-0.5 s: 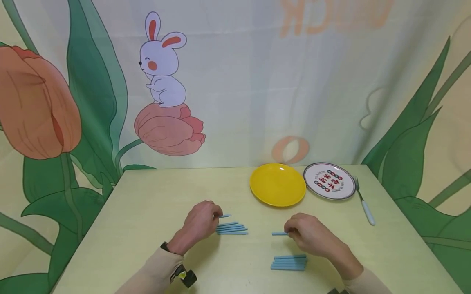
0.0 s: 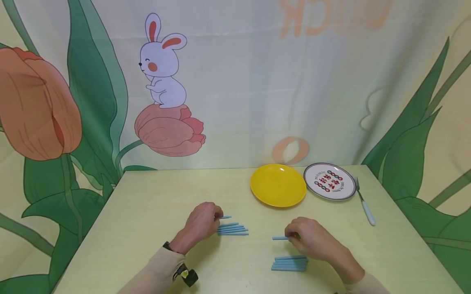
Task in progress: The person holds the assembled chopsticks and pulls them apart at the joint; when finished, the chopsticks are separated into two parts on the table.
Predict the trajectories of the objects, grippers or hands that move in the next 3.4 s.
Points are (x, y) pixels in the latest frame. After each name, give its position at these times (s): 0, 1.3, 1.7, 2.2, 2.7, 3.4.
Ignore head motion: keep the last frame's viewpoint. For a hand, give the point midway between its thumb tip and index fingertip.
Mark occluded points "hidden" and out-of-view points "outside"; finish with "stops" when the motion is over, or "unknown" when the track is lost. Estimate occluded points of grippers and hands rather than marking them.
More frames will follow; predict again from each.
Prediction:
light blue chopstick segment: (284, 238) (285, 250) (286, 251) (287, 253) stops
right hand: (283, 232) (284, 241) (285, 243) (286, 245) stops

